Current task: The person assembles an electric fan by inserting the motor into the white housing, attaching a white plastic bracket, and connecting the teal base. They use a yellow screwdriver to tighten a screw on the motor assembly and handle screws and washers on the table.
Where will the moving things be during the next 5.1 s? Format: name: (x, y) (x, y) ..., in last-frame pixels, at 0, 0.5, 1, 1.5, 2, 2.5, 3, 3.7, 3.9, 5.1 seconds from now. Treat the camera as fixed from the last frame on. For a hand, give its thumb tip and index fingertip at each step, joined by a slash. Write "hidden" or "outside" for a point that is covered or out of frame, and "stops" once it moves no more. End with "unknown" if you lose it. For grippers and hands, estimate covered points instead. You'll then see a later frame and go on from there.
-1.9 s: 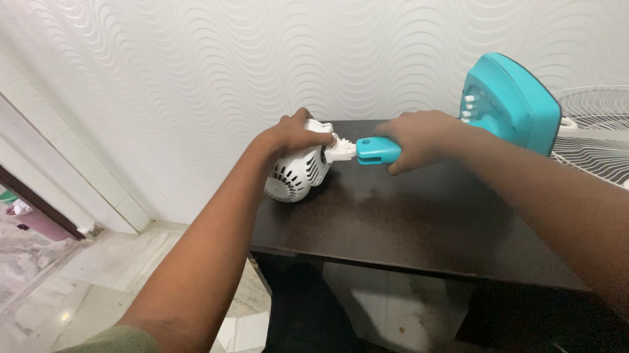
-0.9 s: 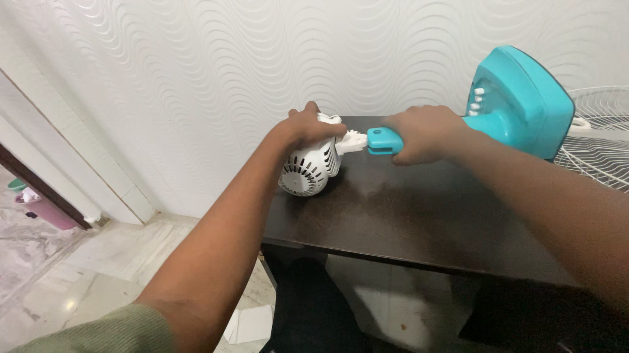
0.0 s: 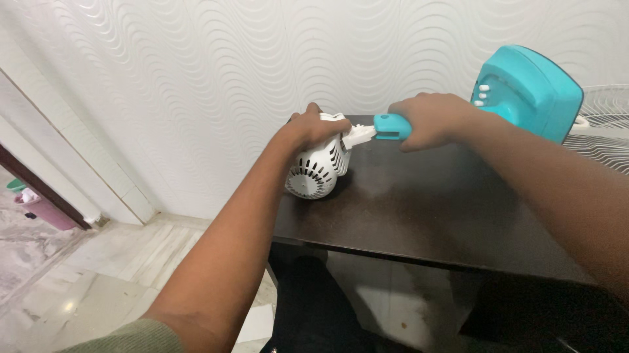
teal fan base: (509, 108) (506, 110) (517, 108) (519, 112) (533, 115) (523, 119) (508, 119) (496, 126) (496, 126) (491, 130)
left hand: (347, 133)/(315, 115) (347, 134)/(315, 114) (351, 135)/(319, 114) (362, 165)/(362, 134) (367, 158)/(364, 130) (366, 165)/(361, 132) (364, 168)/(362, 131) (357, 175)/(363, 131) (359, 176)/(363, 134) (373, 172)/(370, 136)
right hand: (407, 150)/(399, 128) (397, 156)/(392, 119) (378, 155)/(388, 133) (378, 159)/(390, 138) (412, 158)/(397, 136) (406, 170)/(393, 142) (397, 169)/(381, 140) (388, 170)/(389, 144) (387, 170)/(388, 144) (567, 155)/(567, 148)

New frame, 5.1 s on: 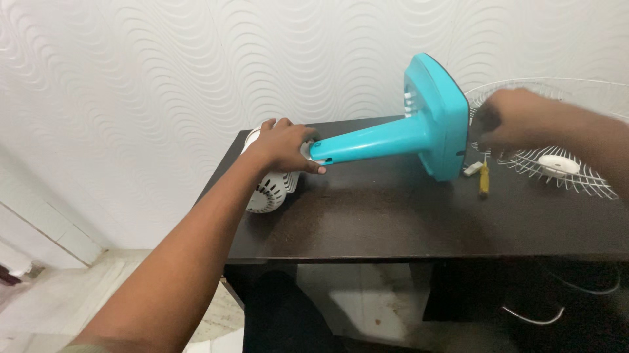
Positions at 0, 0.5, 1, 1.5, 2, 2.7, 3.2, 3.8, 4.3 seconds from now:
long metal screw: hidden hidden hidden (471, 22) (325, 117) (316, 144) (318, 144) (320, 143) (324, 145)
left hand: (323, 178)/(317, 145) (324, 178)/(317, 146) (323, 177)/(316, 146) (325, 178)/(316, 148) (321, 174)/(316, 143) (321, 176)/(317, 140) (328, 173)/(322, 141) (325, 185)/(326, 136) (326, 182)/(327, 141)
right hand: (479, 143)/(479, 137) (467, 179)/(467, 169) (459, 185)/(469, 170) (477, 20)/(484, 11) (335, 112)/(331, 103) (321, 140)/(314, 137) (326, 139)/(315, 138) (334, 134)/(326, 129) (336, 136)/(330, 133)

